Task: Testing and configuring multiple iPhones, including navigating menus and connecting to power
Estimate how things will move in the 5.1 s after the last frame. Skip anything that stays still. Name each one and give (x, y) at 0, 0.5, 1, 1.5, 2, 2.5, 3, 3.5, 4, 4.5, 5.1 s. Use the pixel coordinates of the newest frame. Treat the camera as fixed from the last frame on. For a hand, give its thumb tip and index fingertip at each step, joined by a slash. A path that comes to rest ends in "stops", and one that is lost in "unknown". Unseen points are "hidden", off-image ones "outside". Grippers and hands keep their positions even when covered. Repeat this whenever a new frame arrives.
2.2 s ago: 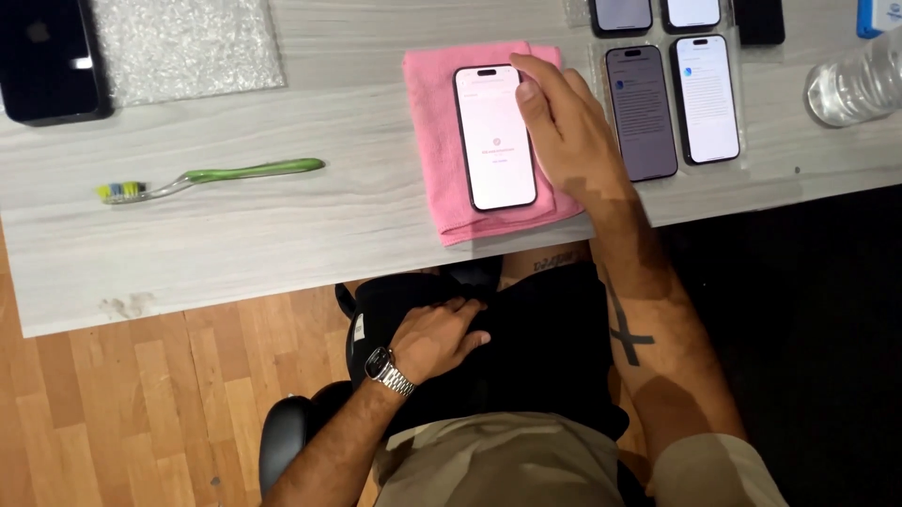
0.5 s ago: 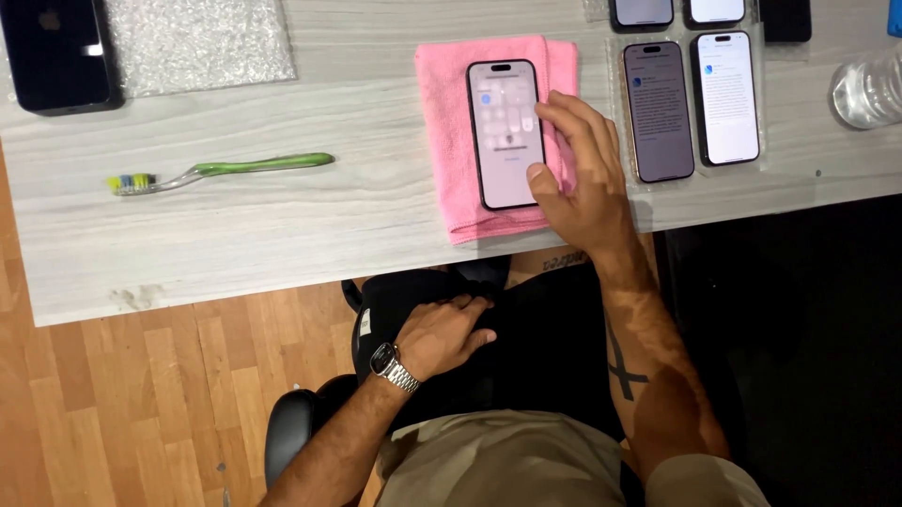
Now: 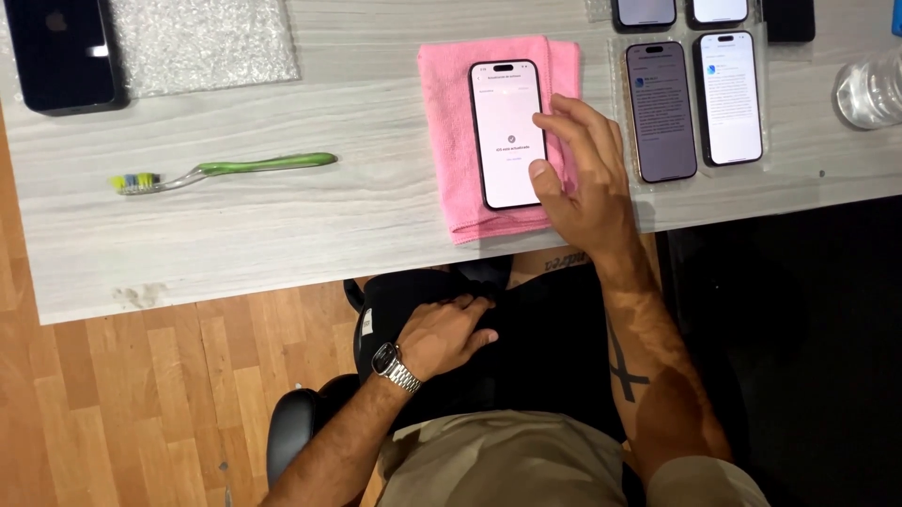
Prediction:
right hand: (533, 165)/(536, 119) (496, 217)/(516, 149) (492, 233)/(496, 160) (515, 212)/(530, 128) (506, 219)/(521, 132) (500, 225)/(518, 133) (514, 215)/(530, 143) (494, 240)/(487, 156) (508, 214)/(527, 140) (507, 207)/(540, 131) (507, 217)/(532, 143)

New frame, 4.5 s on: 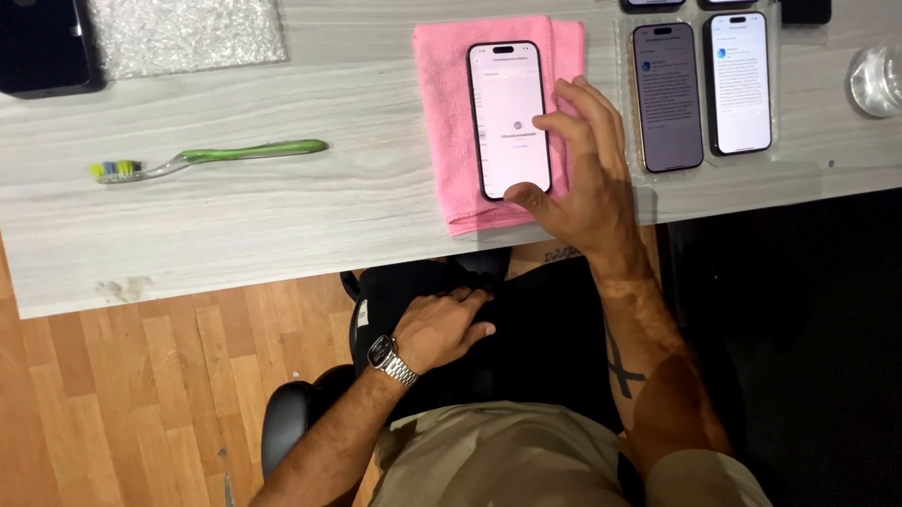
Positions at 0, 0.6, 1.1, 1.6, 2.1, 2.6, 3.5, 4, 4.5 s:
right hand: (507, 198)/(542, 118) (507, 209)/(534, 130) (503, 238)/(485, 159) (516, 208)/(534, 136) (520, 209)/(542, 128) (523, 201)/(550, 113) (535, 181)/(610, 73) (502, 237)/(482, 150) (498, 225)/(501, 150)

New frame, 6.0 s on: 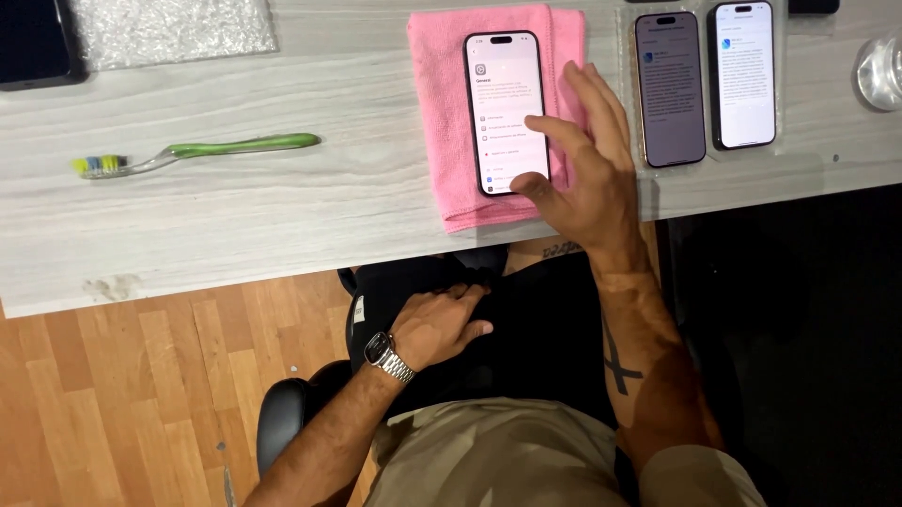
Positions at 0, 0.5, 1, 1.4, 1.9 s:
right hand: (516, 184)/(530, 124) (530, 196)/(606, 69) (494, 232)/(497, 146) (514, 217)/(520, 147) (515, 232)/(526, 182)

